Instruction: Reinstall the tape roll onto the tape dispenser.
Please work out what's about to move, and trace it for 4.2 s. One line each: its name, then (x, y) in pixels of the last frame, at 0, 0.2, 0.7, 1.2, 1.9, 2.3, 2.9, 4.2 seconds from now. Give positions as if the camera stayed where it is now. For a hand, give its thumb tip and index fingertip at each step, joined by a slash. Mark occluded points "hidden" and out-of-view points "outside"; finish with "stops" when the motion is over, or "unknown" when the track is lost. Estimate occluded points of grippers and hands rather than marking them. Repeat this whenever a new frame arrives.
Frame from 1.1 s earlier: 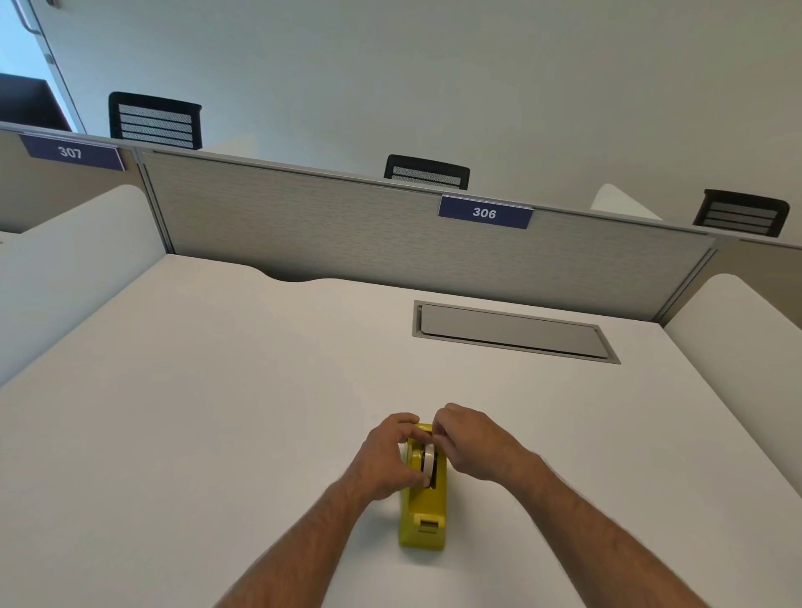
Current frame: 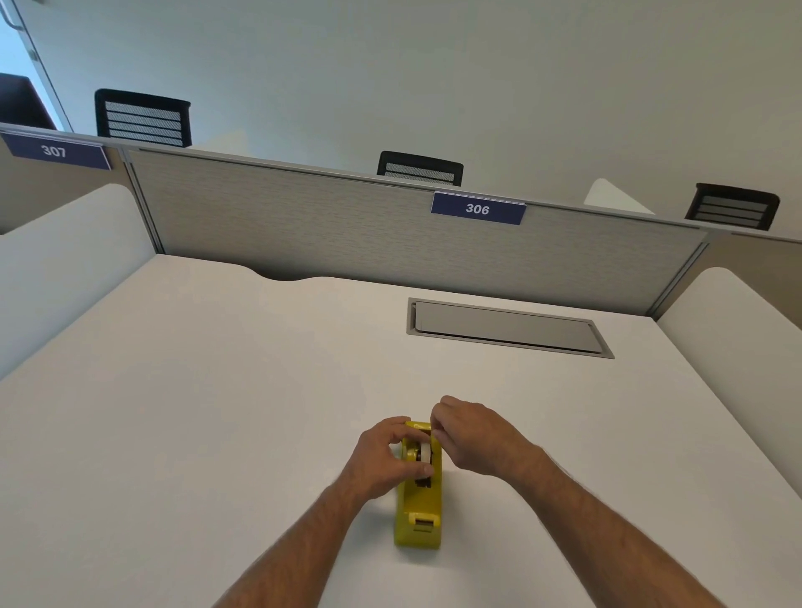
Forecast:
left hand: (435, 474)/(432, 441) (435, 481)/(431, 443) (410, 471)/(422, 433) (415, 433)/(418, 416) (423, 437)/(419, 417) (412, 437)/(418, 416) (411, 437)/(415, 414) (409, 434)/(414, 411)
right hand: (430, 425)/(432, 421) (431, 427)/(435, 423) (434, 467)/(438, 463) (423, 494)/(428, 479) (417, 513)/(423, 487) (416, 518)/(423, 496) (418, 536)/(424, 516) (427, 572)/(437, 565)

